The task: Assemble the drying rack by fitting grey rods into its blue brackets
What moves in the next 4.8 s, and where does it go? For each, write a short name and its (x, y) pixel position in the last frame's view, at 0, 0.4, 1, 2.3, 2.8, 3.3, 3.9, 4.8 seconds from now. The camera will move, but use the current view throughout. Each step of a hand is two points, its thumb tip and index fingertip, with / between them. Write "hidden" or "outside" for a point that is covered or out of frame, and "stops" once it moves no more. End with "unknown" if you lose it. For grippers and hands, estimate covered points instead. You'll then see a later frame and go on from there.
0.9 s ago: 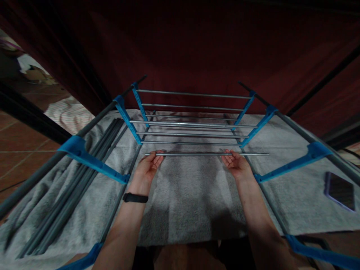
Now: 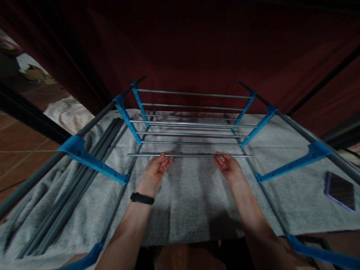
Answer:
grey metal rod: (190, 155) (186, 155) (181, 156) (173, 155) (182, 156) (186, 155) stops
left hand: (165, 155)/(165, 153) (158, 153)/(159, 152) (158, 154)/(159, 152) (163, 156)/(163, 153) (151, 155)/(152, 153) (155, 154)/(156, 153) (154, 154)/(156, 153) (161, 155)/(161, 153)
right hand: (222, 156)/(224, 153) (236, 156)/(238, 153) (242, 158)/(244, 153) (235, 155)/(238, 154) (241, 157)/(242, 154) (231, 155)/(233, 152) (220, 154)/(224, 153) (233, 154)/(235, 153)

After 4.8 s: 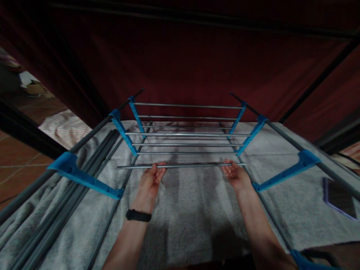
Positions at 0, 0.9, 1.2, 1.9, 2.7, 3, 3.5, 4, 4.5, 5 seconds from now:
grey metal rod: (183, 166) (180, 166) (176, 163) (170, 162) (167, 162) (173, 162) (169, 150) (173, 123) (190, 134) (192, 152)
left hand: (157, 167)/(157, 165) (160, 164)/(160, 164) (166, 160)/(164, 161) (171, 161)/(169, 160) (168, 160)/(168, 159) (180, 164)/(180, 163) (184, 164)/(184, 161) (179, 163)/(178, 157) (172, 163)/(174, 161) (164, 165)/(169, 162)
right hand: (230, 163)/(231, 161) (242, 169)/(245, 166) (240, 169)/(242, 168) (234, 170)/(236, 170) (221, 209)/(226, 210) (228, 209)/(230, 211) (204, 210)/(207, 212) (194, 196)/(192, 193) (204, 175)/(204, 176) (214, 165)/(214, 163)

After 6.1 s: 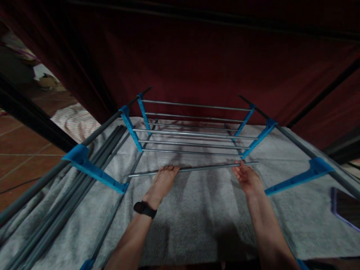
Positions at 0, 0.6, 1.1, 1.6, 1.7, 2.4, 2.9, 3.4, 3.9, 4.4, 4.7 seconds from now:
grey metal rod: (194, 169) (198, 171) (201, 171) (199, 171) (199, 171) (191, 168) (190, 167) (188, 167) stops
left hand: (168, 175)/(179, 170) (171, 176)/(179, 175) (172, 176)/(179, 176) (174, 176)/(179, 177) (175, 176)/(179, 175) (170, 171)/(175, 168) (171, 169)/(174, 168) stops

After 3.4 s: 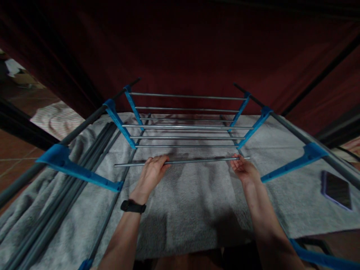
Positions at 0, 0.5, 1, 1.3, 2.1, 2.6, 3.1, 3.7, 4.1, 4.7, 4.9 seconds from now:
grey metal rod: (183, 161) (183, 161) (182, 161) (181, 162) (188, 162) (192, 160) (192, 161) (193, 161) (191, 161) (188, 162) (187, 161)
left hand: (168, 164)/(169, 162) (168, 163)/(169, 162) (169, 163)/(169, 163) (169, 164)/(169, 162) (162, 165)/(164, 164) (151, 163)/(153, 162) (148, 164)/(150, 160) (150, 165)/(155, 161) (157, 164)/(160, 162) (165, 165)/(168, 163) (166, 164)/(168, 163)
right hand: (238, 158)/(240, 156) (238, 158)/(240, 156) (238, 158)/(239, 156) (238, 158)/(240, 156) (242, 158)/(244, 156) (246, 156)/(249, 157) unknown

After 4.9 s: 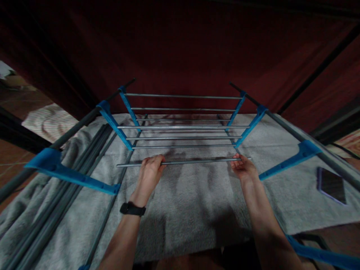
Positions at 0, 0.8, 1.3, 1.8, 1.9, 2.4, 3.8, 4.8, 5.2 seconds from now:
grey metal rod: (185, 162) (185, 162) (186, 162) (184, 163) (184, 163) (186, 163) (187, 165) (196, 164) (197, 164)
left hand: (163, 165)/(165, 164) (165, 165)/(166, 163) (166, 165)/(167, 163) (165, 166)/(166, 164) (165, 166)/(166, 164) (164, 166)/(166, 163) (171, 169)/(172, 167) (153, 167)/(153, 166) (159, 168)/(159, 167)
right hand: (238, 157)/(240, 156) (238, 157)/(242, 155) (239, 158)/(242, 155) (240, 159)/(243, 155) (243, 159)/(245, 156) (250, 161)/(250, 156) (240, 158)/(242, 155) (247, 160)/(249, 157) (244, 159)/(247, 157)

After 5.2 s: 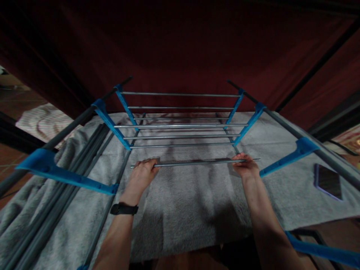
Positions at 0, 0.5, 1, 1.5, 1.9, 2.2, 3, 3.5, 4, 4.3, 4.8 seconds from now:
grey metal rod: (196, 163) (189, 165) (188, 167) (181, 169) (184, 168) (185, 165) stops
left hand: (157, 167)/(158, 167) (169, 170)/(169, 169) (177, 171)/(177, 171) (179, 173)/(180, 170) (177, 171)/(178, 169) (173, 169)/(174, 167) (171, 169)/(169, 168) (170, 167)/(169, 169) (171, 168)/(171, 168) stops
right hand: (242, 157)/(245, 155) (236, 157)/(239, 154) (227, 156)/(230, 153) (218, 157)/(220, 155) (223, 157)/(225, 155) (230, 157)/(230, 154) (245, 160)/(246, 156) (243, 159)/(246, 155) (239, 157)/(242, 153) (235, 157)/(237, 153) (231, 157)/(232, 154)

